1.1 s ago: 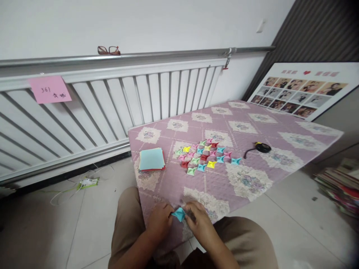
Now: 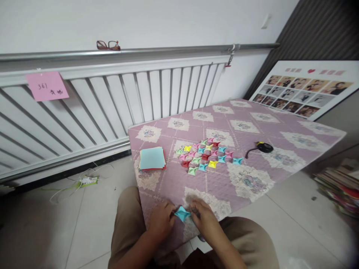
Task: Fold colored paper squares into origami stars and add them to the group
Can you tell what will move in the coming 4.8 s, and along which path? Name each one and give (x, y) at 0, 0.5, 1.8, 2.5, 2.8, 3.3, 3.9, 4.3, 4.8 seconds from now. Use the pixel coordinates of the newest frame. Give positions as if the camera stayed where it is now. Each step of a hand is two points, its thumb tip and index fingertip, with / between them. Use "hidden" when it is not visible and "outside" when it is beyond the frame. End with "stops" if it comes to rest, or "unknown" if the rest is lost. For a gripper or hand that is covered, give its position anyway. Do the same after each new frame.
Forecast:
blue origami star: (182, 214) (184, 215) (232, 174) (231, 169) (232, 169) (232, 166) stops
left hand: (172, 216)/(177, 211) (173, 219)/(178, 216) (227, 177)/(227, 178) (229, 172)/(228, 172) (230, 173)/(227, 169) (200, 206)/(203, 207) (166, 202)/(171, 195) (165, 199)/(170, 194) (157, 168)/(159, 161)
right hand: (194, 213)/(188, 207) (199, 210)/(195, 211) (243, 184)/(240, 180) (242, 185)/(239, 181) (241, 184)/(238, 181) (240, 184)/(238, 181) (235, 182)/(235, 179) (200, 194)/(201, 185) (196, 194)/(196, 185)

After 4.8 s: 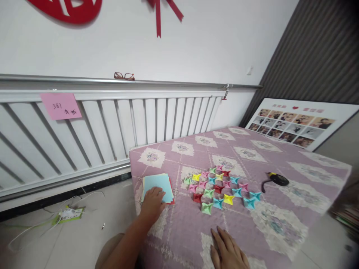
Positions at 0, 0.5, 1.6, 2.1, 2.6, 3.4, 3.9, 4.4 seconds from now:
light green paper square: hidden hidden (164, 196) (164, 199) (166, 198) (165, 198) (166, 209) (174, 232)
left hand: (163, 203)/(165, 194) (160, 201)/(164, 194) (160, 195)/(161, 197) (160, 195)/(159, 199) (158, 193)/(159, 195) (160, 196)/(162, 194) (158, 197)/(163, 197) (155, 244)/(168, 234)
right hand: (213, 246)/(212, 230) (214, 246)/(213, 230) (169, 195)/(168, 193) (169, 198)/(168, 198) (169, 200)/(167, 201) (167, 201)/(165, 203) (181, 230)/(180, 232) unknown

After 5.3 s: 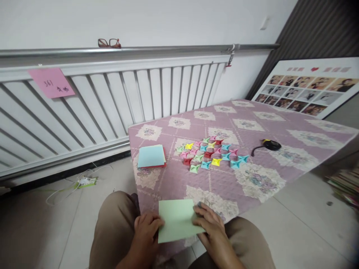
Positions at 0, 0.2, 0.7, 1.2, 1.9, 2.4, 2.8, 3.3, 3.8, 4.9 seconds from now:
light green paper square: (178, 220) (177, 212) (178, 211) (178, 211) (177, 211) (177, 211) (177, 211) (179, 210) (178, 210) (176, 212)
left hand: (157, 233)/(165, 226) (159, 224)/(162, 225) (161, 215)/(158, 222) (161, 213)/(158, 220) (161, 212)/(158, 219) (161, 212)/(158, 219) (160, 213)/(168, 202) (174, 224)/(182, 223) (165, 226)/(176, 223) (148, 227)/(159, 226)
right hand: (200, 230)/(193, 224) (196, 224)/(193, 222) (193, 213)/(196, 218) (191, 211)/(197, 218) (190, 209)/(197, 219) (191, 208)/(197, 219) (192, 209)/(198, 216) (195, 213)/(193, 208) (181, 230)/(176, 218) (181, 226)/(178, 220)

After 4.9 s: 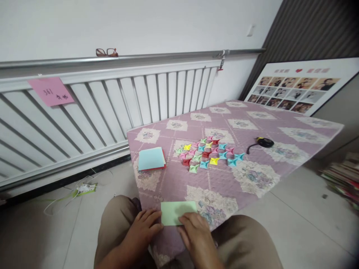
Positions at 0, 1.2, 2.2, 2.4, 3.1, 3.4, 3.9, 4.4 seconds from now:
light green paper square: (178, 212) (172, 208) (177, 223) (178, 221) (176, 213) stops
left hand: (151, 229)/(162, 227) (162, 212)/(161, 210) (166, 227)/(172, 226) (164, 227)/(171, 226) (167, 218)/(166, 224) (167, 216)/(165, 223) stops
right hand: (184, 225)/(181, 219) (186, 227)/(179, 218) (189, 228)/(183, 226) (190, 229)/(184, 225) (185, 219)/(187, 223) (185, 214)/(188, 223) (184, 213)/(187, 221) (184, 213)/(187, 219)

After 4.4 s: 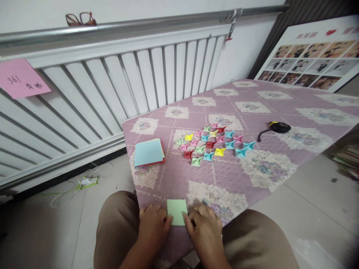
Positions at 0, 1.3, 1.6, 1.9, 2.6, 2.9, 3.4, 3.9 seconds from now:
left hand: (168, 215)/(166, 223) (175, 221)/(182, 217) (173, 218)/(182, 216) (171, 219)/(179, 213) (169, 220)/(180, 216) (172, 224)/(180, 220) (155, 227)/(164, 223) (167, 230)/(174, 227)
right hand: (187, 213)/(190, 219) (192, 216)/(189, 215) (185, 234)/(178, 225) (180, 237)/(174, 225) (195, 236)/(191, 225) (186, 238)/(178, 227) (187, 237)/(180, 226) (187, 211)/(187, 202)

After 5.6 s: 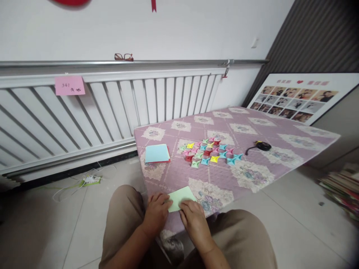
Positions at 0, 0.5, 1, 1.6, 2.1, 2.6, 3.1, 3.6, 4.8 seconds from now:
light green paper square: (180, 199) (180, 198) (183, 194) (185, 192) stops
left hand: (165, 206)/(173, 202) (166, 207)/(175, 199) (171, 202)/(180, 194) (171, 203)/(181, 194) (172, 202)/(181, 193) (172, 201)/(181, 193) (173, 203)/(180, 192) (169, 195)/(174, 195) (171, 191)/(169, 193)
right hand: (182, 210)/(178, 206) (182, 210)/(180, 202) (191, 186)/(190, 188) (193, 187)/(190, 188) (192, 188)/(188, 189) (191, 189)/(188, 189) (186, 205)/(183, 197) (188, 201)/(184, 200) (187, 195)/(188, 199)

